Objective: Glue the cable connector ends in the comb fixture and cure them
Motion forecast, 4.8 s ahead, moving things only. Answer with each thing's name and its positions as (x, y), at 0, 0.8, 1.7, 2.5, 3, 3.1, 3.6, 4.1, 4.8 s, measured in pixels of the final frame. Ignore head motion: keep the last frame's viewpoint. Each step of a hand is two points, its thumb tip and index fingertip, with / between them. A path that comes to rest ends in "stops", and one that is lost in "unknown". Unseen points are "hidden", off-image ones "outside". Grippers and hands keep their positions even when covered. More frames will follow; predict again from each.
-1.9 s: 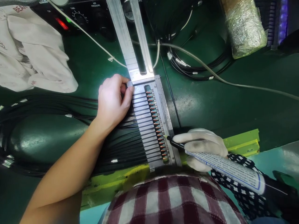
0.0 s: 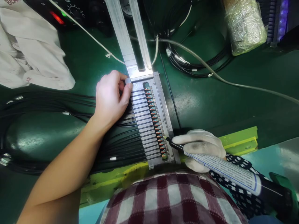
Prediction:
glue syringe with white label: (234, 172) (236, 174) (233, 170) (235, 179) (238, 182) (238, 181) (237, 179) (235, 178) (235, 188)
right hand: (184, 153)/(186, 154) (185, 153)/(187, 155) (183, 150)/(186, 152) (185, 157)/(188, 159) (187, 160)/(189, 162) (187, 160)/(188, 161) (186, 158)/(187, 158) (185, 159)/(187, 158) (185, 163)/(188, 165)

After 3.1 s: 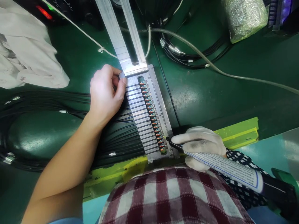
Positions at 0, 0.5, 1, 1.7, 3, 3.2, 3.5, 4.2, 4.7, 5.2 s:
glue syringe with white label: (235, 170) (234, 168) (232, 167) (232, 177) (233, 177) (232, 177) (239, 187) (233, 185) (235, 187) (235, 187)
right hand: (184, 152)/(185, 153) (183, 150)/(184, 150) (182, 151)/(184, 150) (183, 156)/(185, 157) (185, 156)/(185, 157) (183, 156)/(184, 156) (188, 160)/(189, 161) (185, 161)/(186, 160) (185, 163)/(187, 164) (186, 162)/(187, 164)

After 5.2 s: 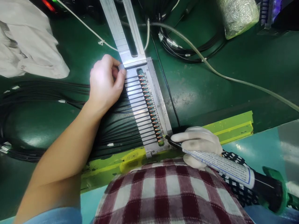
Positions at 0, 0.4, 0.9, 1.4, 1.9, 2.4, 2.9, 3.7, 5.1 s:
glue syringe with white label: (229, 168) (227, 165) (231, 174) (230, 172) (232, 174) (230, 172) (237, 178) (231, 177) (231, 176)
right hand: (182, 150)/(183, 150) (181, 147)/(183, 147) (184, 154)/(185, 154) (182, 156)/(183, 153) (182, 156)/(185, 153) (184, 152)/(185, 152) (185, 157)/(188, 156) (185, 157)/(186, 157) (184, 156)/(185, 155)

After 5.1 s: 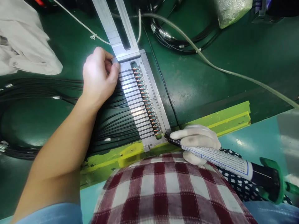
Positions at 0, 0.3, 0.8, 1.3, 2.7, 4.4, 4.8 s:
glue syringe with white label: (227, 162) (228, 162) (227, 161) (227, 161) outside outside outside
plastic-wrapped brown sleeve: (234, 7) (234, 7) (234, 7) (234, 7) outside (198, 94) (201, 8)
left hand: (116, 67)/(113, 62) (117, 67)/(113, 62) (117, 67)/(112, 63) (118, 67)/(113, 63) (228, 8)/outside (134, 142)/(142, 132) (110, 121)/(115, 117)
right hand: (181, 147)/(181, 145) (182, 144)/(182, 145) (179, 146)/(182, 144) (181, 146)/(182, 144) outside unknown

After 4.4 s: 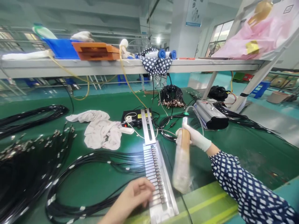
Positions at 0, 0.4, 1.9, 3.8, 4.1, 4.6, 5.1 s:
glue syringe with white label: (185, 126) (167, 114) (163, 118) stops
plastic-wrapped brown sleeve: (182, 162) (177, 131) (174, 132) stops
metal comb fixture with black cables: (158, 180) (158, 180) (159, 178) (265, 151) (254, 142) (241, 137) (241, 137)
left hand: (151, 189)/(153, 191) (134, 181)/(136, 180) outside/(150, 214) (212, 168)/(206, 176) (195, 163)/(189, 168) (193, 162)/(188, 168) (192, 161)/(188, 167)
right hand: (181, 124)/(178, 135) (161, 113)/(168, 116) (180, 196)/(172, 191) (295, 162)/(283, 159) (268, 146)/(269, 149) (210, 104)/(211, 104) unknown

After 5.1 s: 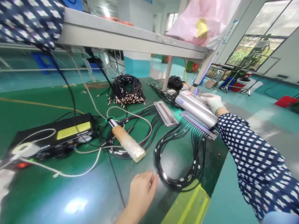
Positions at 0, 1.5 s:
metal comb fixture with black cables: (166, 113) (163, 124)

